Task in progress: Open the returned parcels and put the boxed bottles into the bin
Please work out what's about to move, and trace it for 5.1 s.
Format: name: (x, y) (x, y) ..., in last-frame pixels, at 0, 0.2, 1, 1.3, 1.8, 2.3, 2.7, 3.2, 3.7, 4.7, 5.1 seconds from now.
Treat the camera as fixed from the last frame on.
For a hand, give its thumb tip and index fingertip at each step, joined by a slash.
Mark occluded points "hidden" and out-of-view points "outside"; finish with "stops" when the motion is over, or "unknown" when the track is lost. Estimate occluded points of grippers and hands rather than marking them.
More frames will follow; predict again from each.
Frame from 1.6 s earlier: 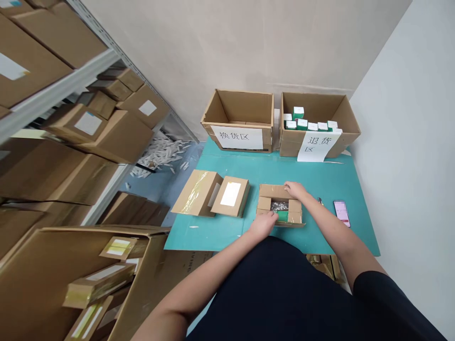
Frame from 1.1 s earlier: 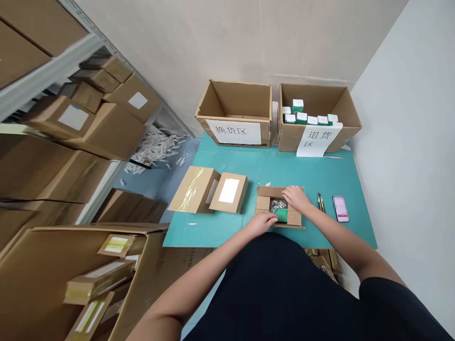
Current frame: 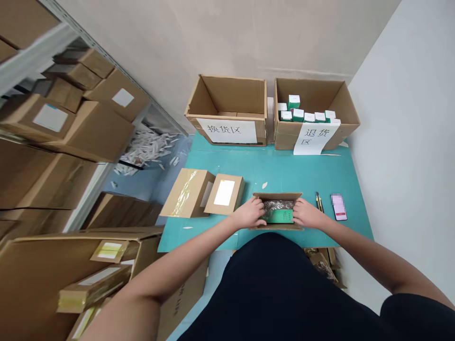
small brown cardboard shipping box: (278, 211) (277, 210) (278, 189) (278, 193) (275, 195) (272, 196) (273, 195) (275, 195) (277, 192) (280, 198) (280, 198)
green and white product box: (280, 216) (280, 216) (280, 216) (280, 216) (277, 200) (278, 198) (278, 195) (282, 196) (287, 199) (278, 204) (279, 225)
left hand: (265, 223)/(261, 218) (254, 213)/(255, 203) (254, 188)/(255, 188) (260, 194)/(263, 184) (265, 217)/(271, 212) (266, 217)/(271, 211) (266, 216)/(269, 208) (266, 213)/(266, 201) (264, 208)/(262, 194) (282, 221)/(280, 206) (280, 238)/(274, 211)
right hand: (291, 219)/(295, 218) (305, 212)/(301, 204) (303, 191)/(304, 184) (294, 198)/(287, 194) (284, 208)/(280, 199) (285, 206)/(281, 194) (285, 203)/(282, 190) (289, 197)/(285, 187) (298, 195)/(295, 189) (290, 201)/(280, 201) (288, 216)/(282, 217)

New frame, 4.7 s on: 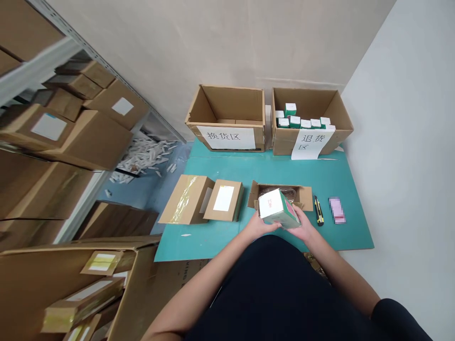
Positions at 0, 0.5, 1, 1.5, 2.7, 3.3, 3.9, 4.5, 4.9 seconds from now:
green and white product box: (278, 208) (279, 229) (277, 234) (278, 219) (276, 210) stops
left hand: (282, 225)/(280, 210) (281, 243)/(274, 215) (273, 244)/(277, 220) (276, 227)/(275, 210) (277, 219)/(271, 201) (276, 218)/(271, 201) (275, 218)/(270, 201) (279, 213)/(271, 200) (273, 210)/(271, 200)
right hand: (290, 205)/(280, 206) (287, 220)/(281, 221) unknown

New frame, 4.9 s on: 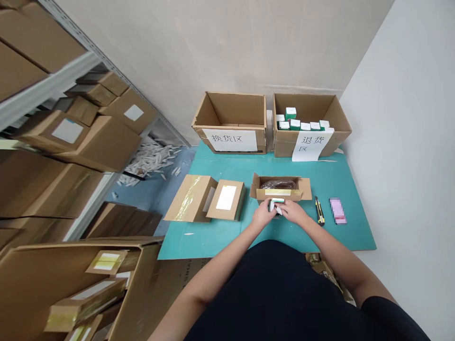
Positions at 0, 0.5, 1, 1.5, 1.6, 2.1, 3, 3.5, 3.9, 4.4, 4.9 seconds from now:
light blue insulated bottle: hidden (276, 209) (276, 209) (274, 210) (273, 210) (280, 201) (283, 196) (285, 205) (283, 200) (282, 197) (282, 196)
left hand: (274, 209)/(272, 199) (269, 207)/(270, 202) (270, 206)/(270, 202) (270, 206)/(270, 202) (269, 205)/(269, 201) (268, 205)/(270, 199) (277, 218)/(273, 195) (266, 217)/(283, 207) (268, 215)/(282, 207) (267, 216)/(280, 207) (276, 219)/(273, 200)
right hand: (281, 209)/(274, 204) (282, 208)/(282, 208) (282, 212)/(277, 206) (278, 212)/(273, 205) (278, 213)/(273, 206) (285, 203)/(277, 188) (293, 189)/(292, 167) (302, 193)/(283, 175) (297, 190)/(283, 176) (298, 186)/(289, 174) (288, 190)/(289, 175)

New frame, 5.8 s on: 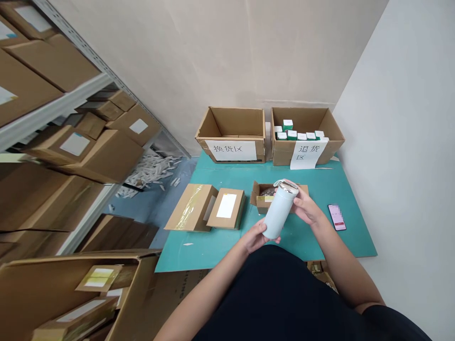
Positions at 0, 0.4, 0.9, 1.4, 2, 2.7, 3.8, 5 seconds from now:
light blue insulated bottle: (279, 210) (278, 207) (283, 219) (290, 225) (291, 229) (286, 220) (280, 219) hidden
left hand: (266, 226)/(279, 219) (269, 223)/(275, 212) (271, 233)/(278, 221) (270, 218)/(267, 215) (277, 222)/(280, 214) (272, 211)/(276, 209) (273, 210)/(273, 214) (275, 215)/(278, 211)
right hand: (292, 199)/(283, 182) (284, 200)/(287, 178) (284, 217)/(288, 195) (291, 231)/(296, 212) (292, 235)/(295, 216) (287, 229)/(293, 211) (285, 224)/(277, 214) (291, 210)/(289, 204)

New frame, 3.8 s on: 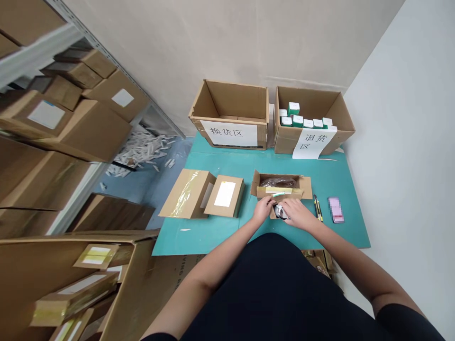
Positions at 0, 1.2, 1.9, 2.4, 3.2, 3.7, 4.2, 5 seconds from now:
left hand: (273, 201)/(272, 205) (275, 207)/(278, 202) (277, 217)/(281, 208) (278, 220)/(281, 211) (279, 219)/(281, 214) (278, 220)/(281, 213) (277, 222)/(280, 217) (279, 221)/(275, 202)
right hand: (285, 217)/(278, 207) (292, 203)/(290, 196) (286, 215)/(279, 211) (285, 216)/(282, 216) (288, 213)/(286, 210) (286, 216)/(283, 212) (284, 220)/(282, 215) (285, 215)/(285, 207)

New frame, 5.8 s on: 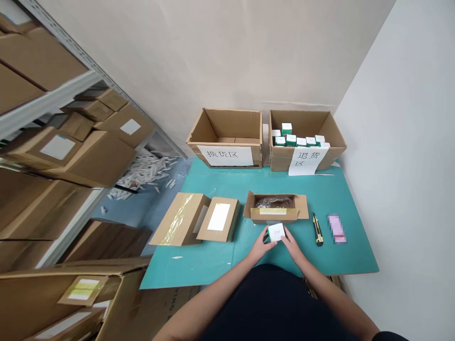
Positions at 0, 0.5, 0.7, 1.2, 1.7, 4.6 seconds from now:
green and white product box: (276, 233) (276, 234) (276, 231) (277, 233) (276, 236) (294, 133)
right hand: (281, 235)/(279, 226) (280, 237)/(280, 225) (280, 235)/(279, 224) (280, 241)/(277, 228) (274, 245)/(276, 229) (299, 132)/(297, 127)

